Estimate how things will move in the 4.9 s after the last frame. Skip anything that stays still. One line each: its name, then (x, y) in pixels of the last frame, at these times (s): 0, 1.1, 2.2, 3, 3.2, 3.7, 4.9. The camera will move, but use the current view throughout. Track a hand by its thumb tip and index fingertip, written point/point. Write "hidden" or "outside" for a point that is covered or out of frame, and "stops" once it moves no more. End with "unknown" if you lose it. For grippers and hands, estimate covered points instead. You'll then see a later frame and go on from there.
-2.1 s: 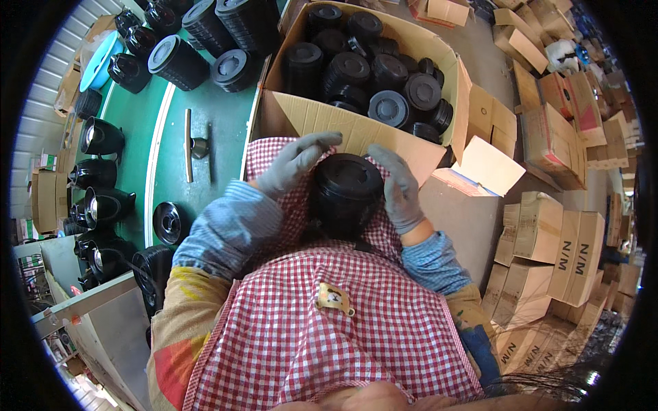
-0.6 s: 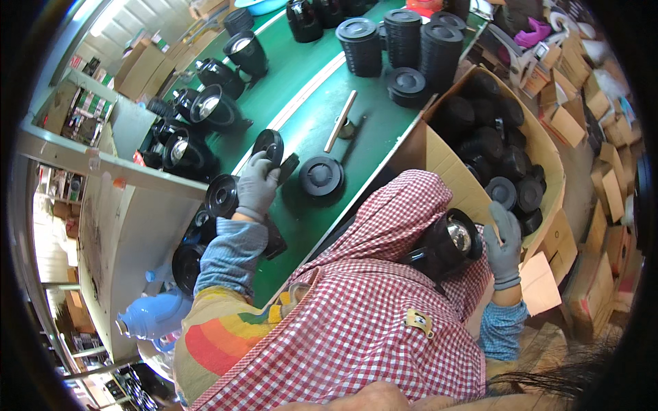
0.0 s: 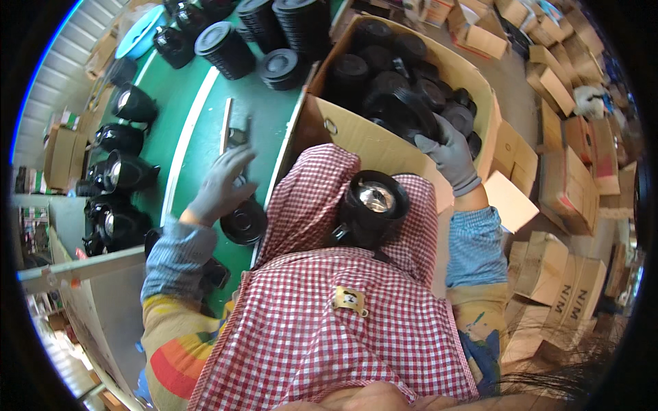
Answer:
glossy black kettle body: (370, 211) (371, 221) (377, 235) (382, 229) (381, 229) (385, 229) (379, 223)
round black plastic base cap: (413, 116) (380, 197) (384, 211) (395, 206) (394, 204) (399, 201) (396, 196)
left hand: (253, 186)/(251, 155) (369, 173)/(381, 182) (372, 201)/(380, 193) (390, 204)/(398, 187) (387, 202)/(398, 190) (385, 209)/(403, 157) (383, 194)/(386, 145)
right hand: (414, 139)/(415, 110) (400, 210)/(390, 194) (398, 201)/(384, 192) (404, 216)/(399, 190) (398, 222)/(397, 195) (421, 190)/(409, 165) (403, 221)/(399, 180)

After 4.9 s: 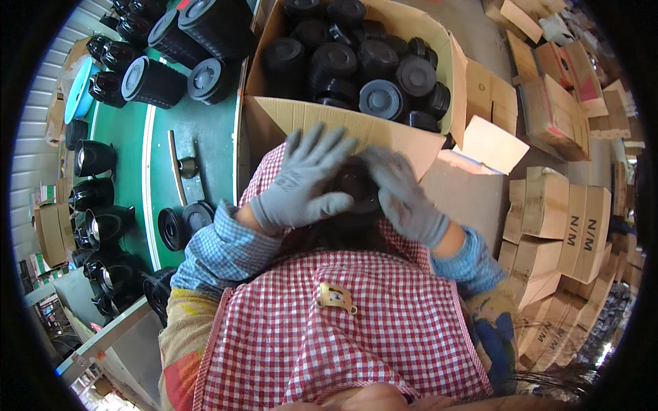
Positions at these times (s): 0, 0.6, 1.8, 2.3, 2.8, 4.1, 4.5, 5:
glossy black kettle body: (347, 218) (344, 214) (318, 220) (311, 219) (348, 213) (108, 107) stops
glossy black kettle body: (96, 157) (96, 157) (96, 157) (96, 157) (96, 157) (96, 157) (92, 149) (107, 141)
left hand: (341, 188)/(334, 131) (361, 158)/(369, 148) (379, 177)/(377, 172) (378, 179)/(377, 173) (286, 178)/(301, 175) (112, 100)/(109, 110) (98, 153)/(88, 145) (130, 178)/(113, 170)
right hand: (367, 218)/(355, 169) (360, 223)/(329, 176) (333, 232)/(300, 198) (329, 238)/(296, 210) (355, 179)/(350, 160) (371, 165)/(370, 152) (366, 161)/(363, 149) (312, 136)/(305, 105)

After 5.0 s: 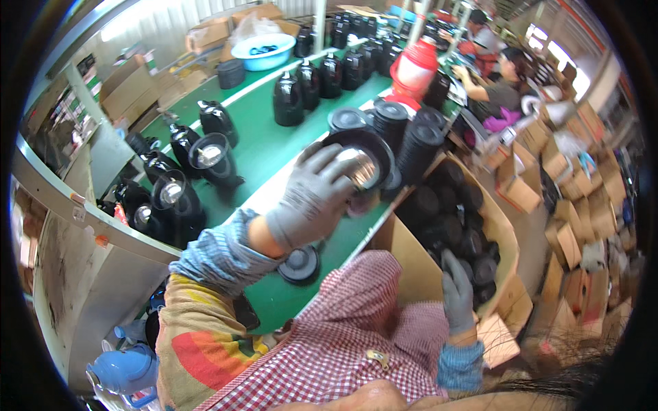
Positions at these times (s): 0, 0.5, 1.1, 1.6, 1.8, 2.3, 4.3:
glossy black kettle body: (358, 164) (430, 334) (413, 325) (412, 317) (425, 311) (427, 327) (441, 328)
round black plastic base cap: (383, 175) (383, 175) (383, 175) (377, 170) (380, 166) (446, 308) (438, 315)
left hand: (341, 202)/(346, 187) (406, 353)/(424, 340) (396, 267)/(403, 255) (369, 188)/(373, 168) (371, 181)/(376, 163) (436, 298)/(446, 292) (430, 312)/(441, 276)
right hand: (445, 276)/(448, 256) (447, 319)/(435, 298) (412, 335)/(418, 309) (414, 328)/(414, 304) (431, 312)/(432, 293) (461, 309)/(444, 303) (431, 346)/(434, 317)

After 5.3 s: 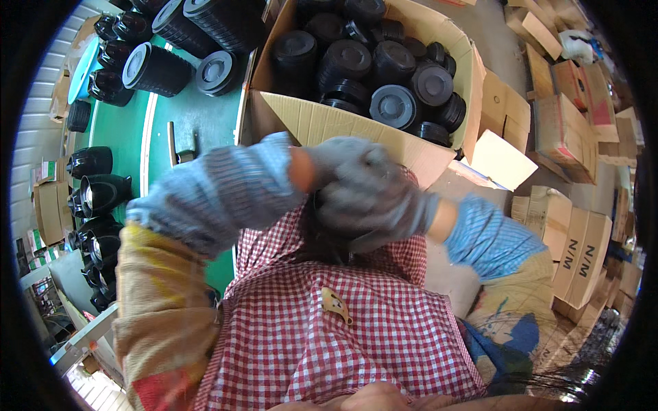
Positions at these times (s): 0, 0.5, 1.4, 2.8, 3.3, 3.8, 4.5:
glossy black kettle body: (334, 234) (336, 229) (337, 219) stops
round black plastic base cap: (331, 206) (338, 210) (352, 214) (332, 222) (341, 220) (335, 202) (350, 210)
metal T-handle socket wrench: (178, 154) (178, 154) (178, 144) (339, 210) (343, 209) (345, 192) (340, 203)
left hand: (388, 181)/(389, 170) (378, 184)/(380, 173) (203, 149)/(181, 133) (337, 184)/(339, 178) (342, 225)/(360, 193) (397, 270)/(403, 258) (329, 235)/(330, 198)
right hand: (338, 249)/(313, 225) (336, 239)/(312, 216) (397, 192)/(404, 151) (356, 255)/(336, 200) (383, 203)/(322, 161) (332, 166)/(330, 172) (349, 211)/(352, 176)

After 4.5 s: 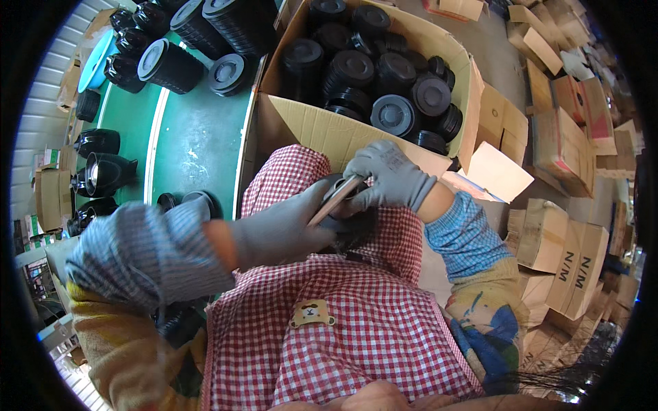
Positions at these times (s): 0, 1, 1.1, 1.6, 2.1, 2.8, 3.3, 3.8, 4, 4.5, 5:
glossy black kettle body: (350, 226) (350, 226) (350, 226) (350, 226) (303, 197) (115, 112) (115, 97) stops
glossy black kettle body: (109, 174) (109, 174) (109, 174) (109, 174) (109, 174) (109, 174) (109, 174) (107, 156) (154, 129) (345, 220) (350, 219)
round black plastic base cap: (347, 209) (333, 204) (334, 205) (331, 193) (295, 148) hidden hidden hidden hidden hidden hidden
metal T-handle socket wrench: (338, 200) (335, 185) (335, 188) (419, 152) (389, 136) (212, 124) stops
left hand: (327, 230)/(329, 196) (321, 185)/(336, 176) (329, 180)/(341, 172) (280, 180)/(292, 165) (273, 214)/(278, 208) (124, 109)/(125, 118) (111, 112)/(101, 111) (115, 174)/(107, 158) (156, 178)/(152, 161) (346, 269)/(346, 252) (205, 82)/(192, 69)
right hand: (346, 210)/(351, 178) (350, 204)/(343, 170) (344, 210)/(344, 179) (419, 171)/(419, 160) (401, 148)/(411, 122) (257, 136)/(249, 110) (363, 155)/(365, 142) (349, 155)/(348, 138) (320, 148)/(318, 114) (352, 192)/(331, 180) (373, 163)/(364, 153)

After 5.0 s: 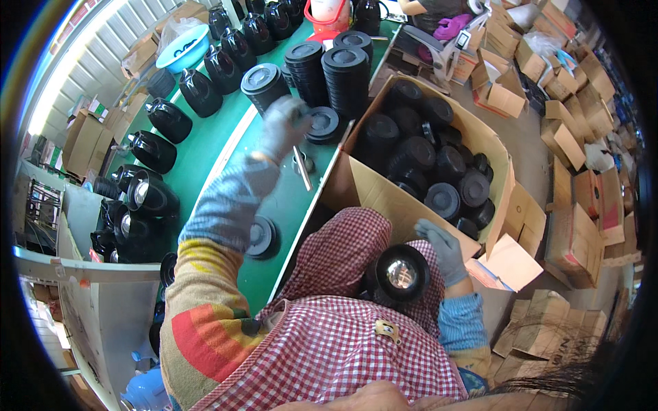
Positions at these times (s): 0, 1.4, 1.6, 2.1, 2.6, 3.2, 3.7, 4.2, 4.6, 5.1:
glossy black kettle body: (397, 277) (390, 294) (389, 294) (390, 294) (394, 296) (384, 291) (383, 287) (382, 291) (381, 292) (401, 277)
round black plastic base cap: (322, 122) (409, 280) (408, 280) (406, 279) (412, 277) (405, 272) (404, 270) (403, 272) (403, 273) (416, 268)
left hand: (312, 124)/(305, 108) (403, 264)/(411, 265) (402, 267)/(410, 267) (401, 263)/(411, 262) (406, 286)/(420, 233) (408, 282)/(420, 233) (409, 255)/(415, 223) (420, 252)/(427, 245) (427, 255)/(427, 250) (437, 254)/(432, 247)
right hand: (428, 235)/(421, 226) (419, 281)/(422, 284) (415, 277)/(425, 285) (414, 276)/(420, 278) (420, 282)/(417, 260) (406, 301)/(412, 265) (401, 320)/(411, 272) (409, 298)/(408, 250) (385, 300)/(373, 274) (367, 299)/(355, 274)

